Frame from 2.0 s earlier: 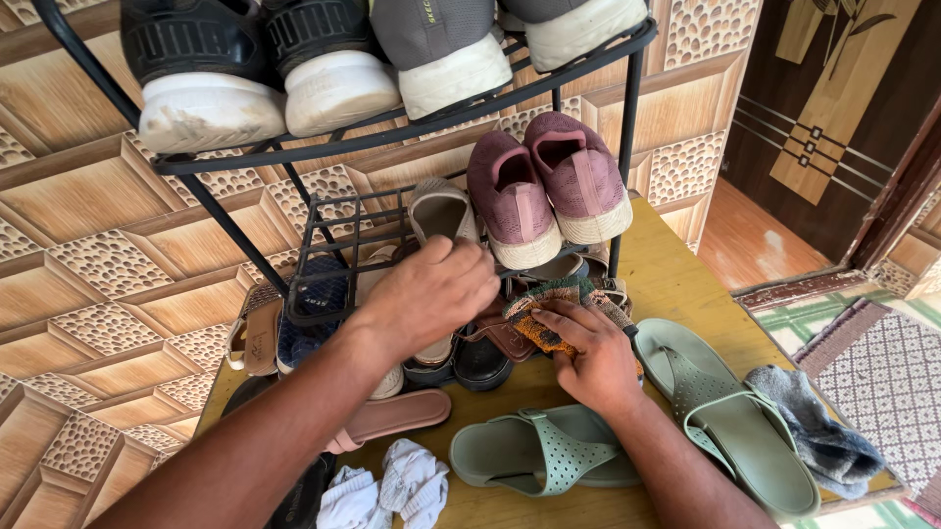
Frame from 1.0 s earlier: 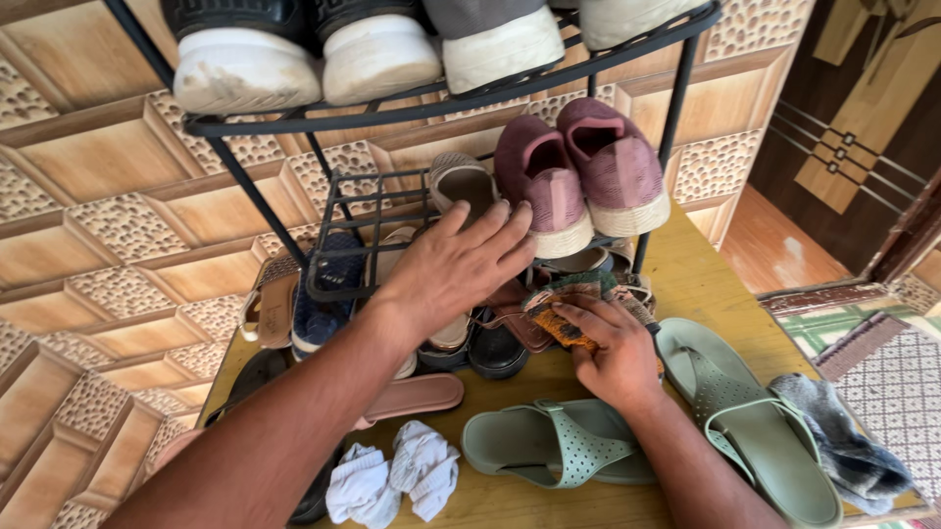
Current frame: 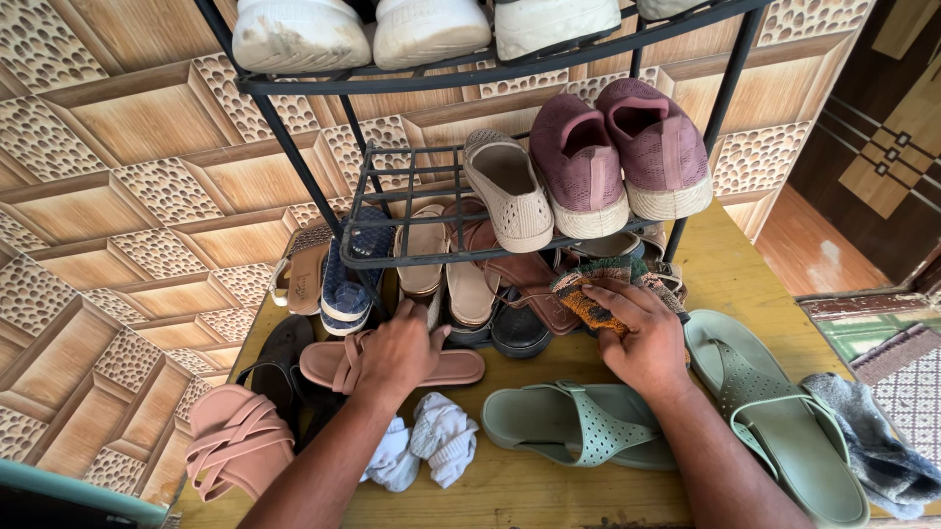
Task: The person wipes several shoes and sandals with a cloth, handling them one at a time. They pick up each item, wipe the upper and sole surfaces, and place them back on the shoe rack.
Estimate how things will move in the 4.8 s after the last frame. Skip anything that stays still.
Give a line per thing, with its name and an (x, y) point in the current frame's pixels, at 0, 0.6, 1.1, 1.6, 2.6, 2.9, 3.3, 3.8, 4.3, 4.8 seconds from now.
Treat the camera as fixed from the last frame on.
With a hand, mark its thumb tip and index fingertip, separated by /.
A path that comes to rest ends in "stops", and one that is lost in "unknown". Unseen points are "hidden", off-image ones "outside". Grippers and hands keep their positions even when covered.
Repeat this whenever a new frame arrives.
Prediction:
orange patterned cloth: (606, 292) (605, 290) (604, 290) (604, 292) (605, 293) (604, 294) (607, 295) (610, 291) (637, 288) (671, 278)
beige perforated slip-on shoe: (428, 312) (426, 304) (406, 322) (450, 366) (437, 368) (437, 368) (437, 368) (437, 368) (435, 390) (566, 349)
tan sandal with gold trim: (421, 250) (421, 250) (421, 250) (421, 250) (394, 301) (397, 283) (407, 275) (406, 303) stops
left hand: (445, 333)/(416, 326) (421, 305)/(410, 303) (396, 301)/(383, 303) (457, 394)/(436, 400) (408, 350)/(404, 316) (393, 325)/(401, 290) (435, 311)/(404, 264) (469, 429)/(426, 383) (438, 437)/(414, 410) (509, 387)/(510, 360)
right hand: (614, 331)/(589, 289) (612, 331)/(588, 288) (613, 330)/(589, 288) (613, 328)/(588, 288) (613, 330)/(589, 288) (612, 330)/(587, 289) (612, 331)/(589, 290) (617, 328)/(597, 282) (657, 319)/(652, 272) (698, 307)/(707, 258)

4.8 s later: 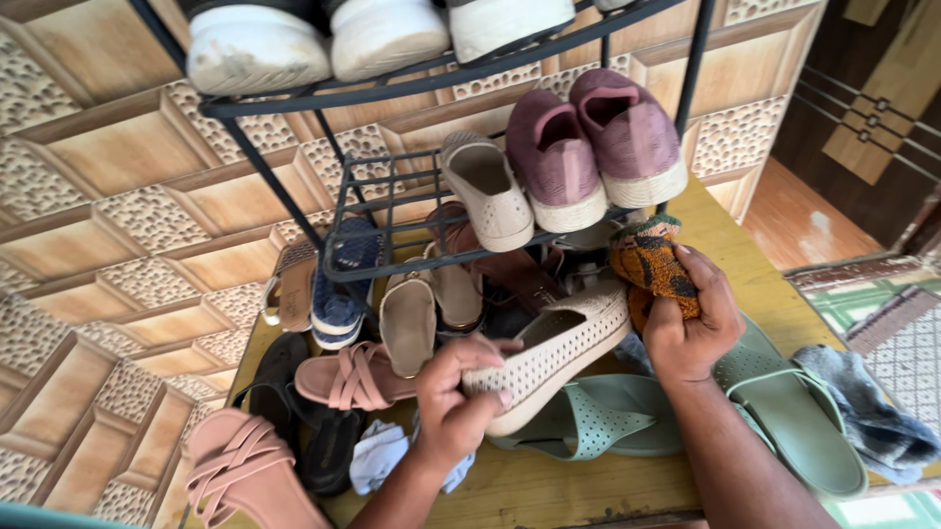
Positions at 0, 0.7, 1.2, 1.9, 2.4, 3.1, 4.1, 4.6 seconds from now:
orange patterned cloth: (650, 270) (641, 265) (642, 272) (642, 292) (591, 290) (648, 277) (631, 287) (668, 268)
beige perforated slip-on shoe: (551, 350) (545, 326) (539, 319) (529, 315) (498, 325) (525, 306) stops
left hand: (498, 391)/(496, 365) (488, 310)/(482, 333) (525, 345)/(496, 311) (482, 315)/(475, 317) (475, 309)/(476, 314) (450, 301)/(470, 313) (441, 303)/(465, 314) (441, 302)/(464, 311)
right hand: (678, 297)/(683, 248) (660, 292)/(660, 245) (661, 296)/(671, 252) (663, 326)/(662, 273) (564, 352)/(538, 296) (652, 337)/(646, 267) (656, 339)/(646, 265) (674, 317)/(684, 250)

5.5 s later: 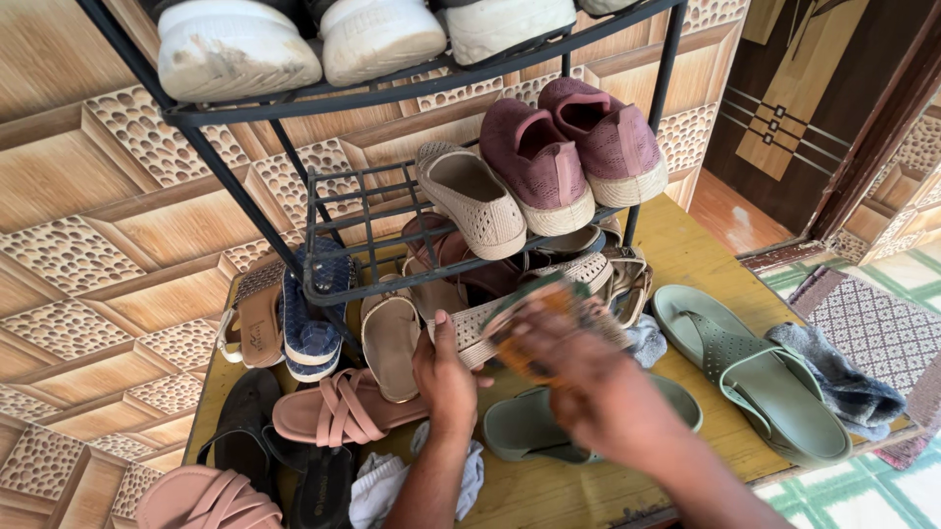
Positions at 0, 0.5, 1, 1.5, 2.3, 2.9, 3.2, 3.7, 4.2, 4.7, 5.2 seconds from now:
orange patterned cloth: (541, 319) (619, 295) (628, 303) (658, 306) (673, 298) (676, 302) (647, 299) (650, 301) (662, 299) (699, 293) (637, 278)
beige perforated slip-on shoe: (522, 309) (521, 316) (528, 316) (536, 311) (560, 313) (571, 286) (508, 261) (426, 258) (463, 252) (556, 307) (550, 309)
left hand: (439, 318)/(457, 328) (446, 314)/(464, 321) (449, 317)/(463, 319) (492, 322)/(473, 320) (522, 354)/(515, 309) (530, 355)/(482, 311) (463, 331)/(490, 310) (419, 326)/(484, 319) (428, 324)/(477, 306) (534, 353)/(482, 321) (508, 350)/(501, 303)
right hand: (567, 389)/(524, 329) (635, 320)/(638, 264) (638, 325)/(644, 269) (676, 318)/(684, 275) (687, 313)/(710, 265) (690, 311)/(709, 266) (671, 320)/(685, 273) (671, 312)/(683, 273) (681, 306)/(701, 271) (708, 316)/(740, 275) (650, 310)/(648, 243)

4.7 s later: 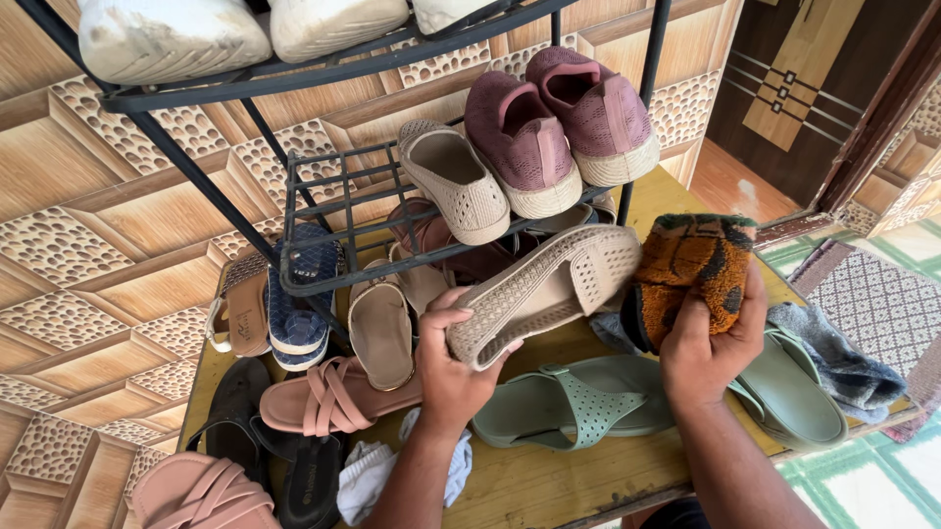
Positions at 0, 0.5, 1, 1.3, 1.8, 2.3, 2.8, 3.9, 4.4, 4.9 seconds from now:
orange patterned cloth: (694, 276) (629, 262) (556, 281) (533, 303) (618, 238) (545, 289) (625, 240) (537, 320) (679, 239) (582, 274)
beige perforated slip-on shoe: (543, 294) (538, 296) (497, 325) (537, 289) (542, 302) (535, 304) (539, 305) (550, 296) (546, 298) (521, 310)
left hand: (521, 342)/(466, 310) (496, 338)/(487, 290) (491, 339)/(480, 290) (489, 337)/(480, 290) (499, 340)/(500, 298) (502, 337)/(468, 290) (503, 340)/(474, 289) (495, 336)/(481, 293) (492, 342)/(488, 292) (488, 347)/(491, 295)
right hand: (704, 300)/(737, 257) (643, 295)/(640, 225) (563, 342)/(521, 293) (565, 367)/(535, 306) (650, 277)/(629, 219) (549, 369)/(498, 331) (650, 284)/(613, 241) (535, 430)/(494, 325) (686, 289)/(695, 223) (620, 333)/(573, 273)

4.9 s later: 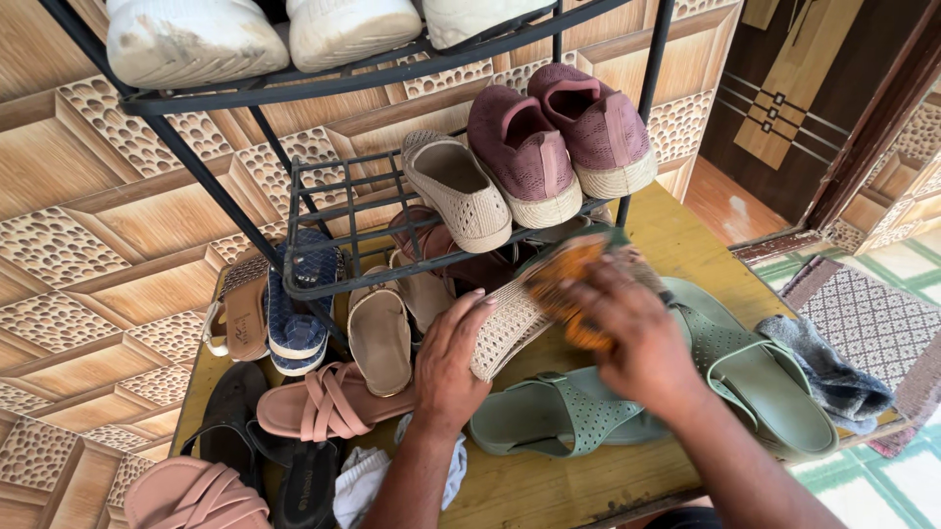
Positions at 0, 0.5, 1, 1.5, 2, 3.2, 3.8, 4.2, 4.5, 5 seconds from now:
orange patterned cloth: (578, 282) (598, 262) (608, 251) (590, 263) (561, 293) (517, 325) (595, 258) (578, 272) (541, 300) (611, 263)
beige perforated slip-on shoe: (518, 317) (522, 314) (530, 305) (512, 307) (513, 295) (532, 277) (516, 293) (502, 301) (498, 305) (518, 294)
left hand: (484, 353)/(488, 301) (488, 350)/(483, 301) (485, 347)/(480, 297) (496, 337)/(469, 289) (500, 338)/(461, 289) stops
right hand: (614, 340)/(569, 281) (632, 311)/(602, 257) (621, 297)/(611, 234) (591, 324)/(568, 259) (588, 341)/(562, 303) (552, 375)/(523, 351) (613, 311)/(595, 248) (588, 332)/(556, 271) (563, 355)/(517, 311) (625, 310)/(622, 260)

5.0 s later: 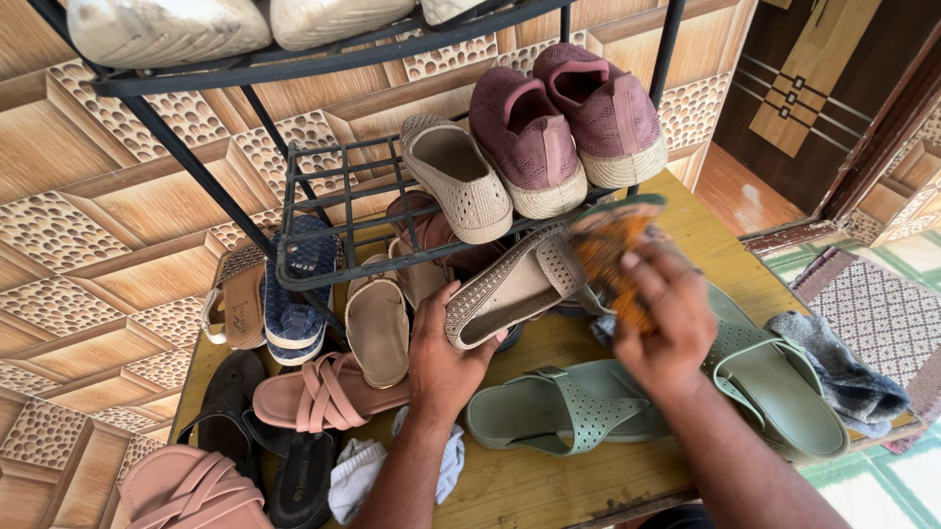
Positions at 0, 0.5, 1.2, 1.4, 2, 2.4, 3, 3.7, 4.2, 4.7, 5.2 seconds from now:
orange patterned cloth: (615, 257) (604, 261) (531, 300) (586, 267) (600, 258) stops
right hand: (628, 306)/(626, 254) (605, 318)/(586, 253) (565, 352)/(521, 314) (602, 320)/(595, 272) (605, 316)/(586, 254) stops

